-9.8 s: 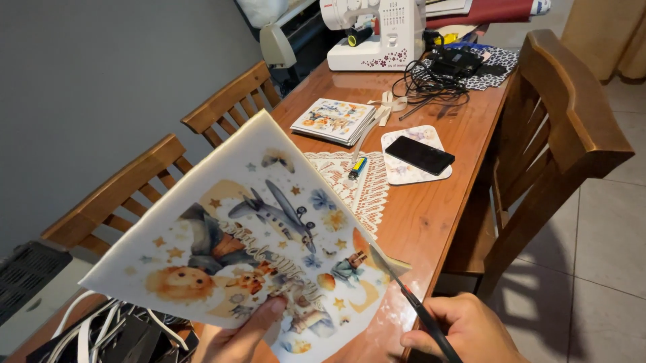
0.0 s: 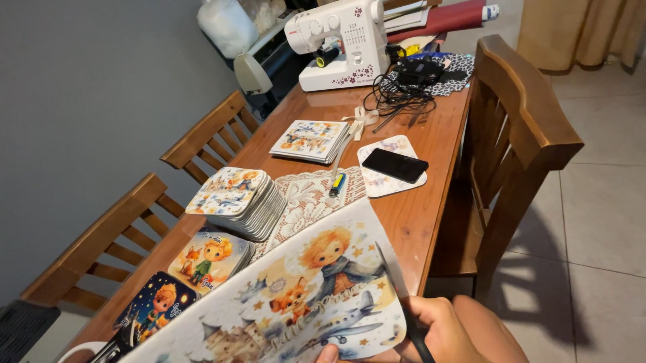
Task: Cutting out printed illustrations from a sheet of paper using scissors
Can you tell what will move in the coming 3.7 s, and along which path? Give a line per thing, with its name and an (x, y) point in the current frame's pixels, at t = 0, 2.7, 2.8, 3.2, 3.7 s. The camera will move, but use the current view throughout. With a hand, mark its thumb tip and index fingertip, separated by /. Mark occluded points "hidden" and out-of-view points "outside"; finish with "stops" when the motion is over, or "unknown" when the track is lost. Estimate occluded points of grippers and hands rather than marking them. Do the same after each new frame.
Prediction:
black-handled scissors: (404, 308) (405, 303) (404, 304) (399, 327) (396, 331)
right hand: (374, 340)/(372, 333) (390, 349)/(388, 351) (389, 350)/(398, 357) outside outside

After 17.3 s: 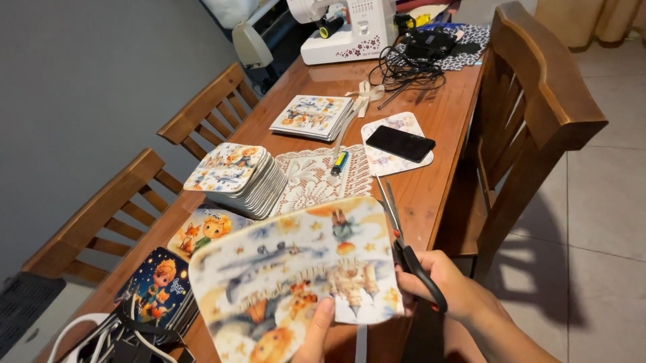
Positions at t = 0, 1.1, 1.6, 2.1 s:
black-handled scissors: (402, 247) (351, 222) (256, 123) (275, 120)
illustrated Little Prince sheet: (295, 277) (211, 328) (170, 170) (133, 200)
left hand: (326, 299)/(294, 270) (193, 322)/(187, 284) outside (177, 339)/(174, 320)
right hand: (391, 274)/(402, 289) (335, 249)/(344, 240) (246, 148)/(252, 140) (273, 142)/(286, 149)

